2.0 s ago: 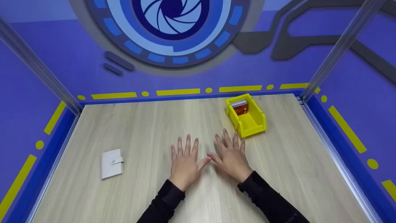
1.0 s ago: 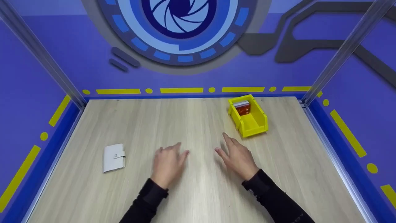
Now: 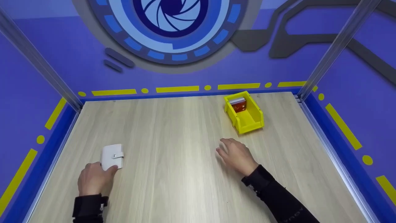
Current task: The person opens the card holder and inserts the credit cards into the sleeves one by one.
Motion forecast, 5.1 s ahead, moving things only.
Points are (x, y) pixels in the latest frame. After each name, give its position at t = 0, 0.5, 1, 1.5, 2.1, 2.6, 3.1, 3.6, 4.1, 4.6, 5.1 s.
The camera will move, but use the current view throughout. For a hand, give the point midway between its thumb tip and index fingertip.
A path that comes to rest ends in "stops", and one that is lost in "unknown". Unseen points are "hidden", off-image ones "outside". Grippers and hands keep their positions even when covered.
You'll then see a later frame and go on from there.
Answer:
white card holder: (112, 157) (120, 154) (154, 134) (202, 132) (205, 136) (204, 139) (204, 139) (206, 138) (207, 140) (212, 143) (214, 144)
left hand: (113, 171) (115, 159) (149, 139) (200, 141) (204, 147) (204, 147) (205, 144) (202, 143) (203, 143) (207, 146) (206, 152)
right hand: (222, 146) (222, 146) (216, 142) (207, 141) (209, 147) (211, 149) (212, 146) (215, 140) (216, 141) (220, 144) (223, 145)

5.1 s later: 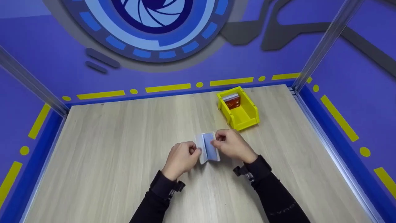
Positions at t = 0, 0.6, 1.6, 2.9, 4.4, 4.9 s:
white card holder: (207, 147) (208, 155) (209, 158) (206, 162) (210, 160) (210, 160)
left hand: (200, 154) (191, 161) stops
right hand: (217, 145) (225, 151) (216, 149) (201, 151) (234, 100) (236, 102)

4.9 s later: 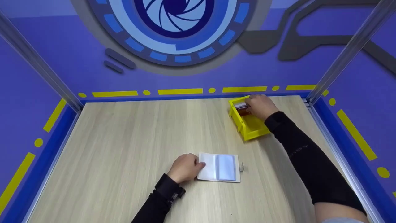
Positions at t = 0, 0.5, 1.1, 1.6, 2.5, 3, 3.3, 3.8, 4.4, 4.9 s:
red credit card: (243, 111) (243, 111) (246, 99) (234, 121) (222, 165) (219, 167) (217, 166) (209, 166) stops
right hand: (248, 110) (249, 110) (252, 103) (239, 124) (230, 166) (228, 168) (225, 167) (219, 168) (219, 166) (226, 160)

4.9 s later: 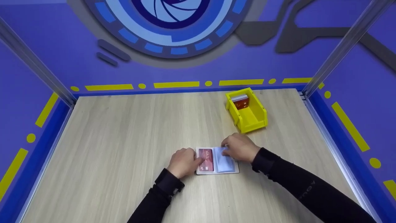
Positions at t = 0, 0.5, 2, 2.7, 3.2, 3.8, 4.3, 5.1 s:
red credit card: (241, 104) (241, 104) (241, 104) (240, 104) (238, 103) (246, 94) (230, 121) (215, 159)
right hand: (224, 153) (226, 155) (211, 148) (243, 104) (241, 101) (251, 97) (236, 124) (224, 161)

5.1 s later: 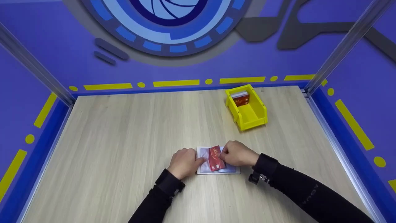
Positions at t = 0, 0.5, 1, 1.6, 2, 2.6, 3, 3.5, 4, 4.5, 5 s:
red credit card: (216, 159) (209, 159) stops
right hand: (225, 161) (219, 162) (216, 160) (226, 153) (230, 154) (212, 152) (206, 149) (229, 111) (240, 100) (241, 96) (247, 97)

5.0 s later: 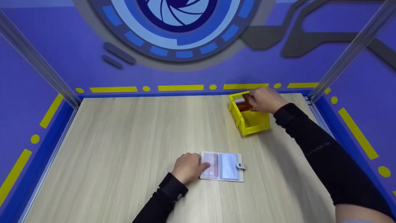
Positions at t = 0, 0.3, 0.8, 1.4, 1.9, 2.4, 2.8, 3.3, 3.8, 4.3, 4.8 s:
red credit card: (248, 101) (246, 105) (225, 159) (223, 168) (217, 164) (212, 164) stops
right hand: (251, 103) (250, 107) (235, 156) (232, 166) (225, 163) (219, 165) (229, 157) stops

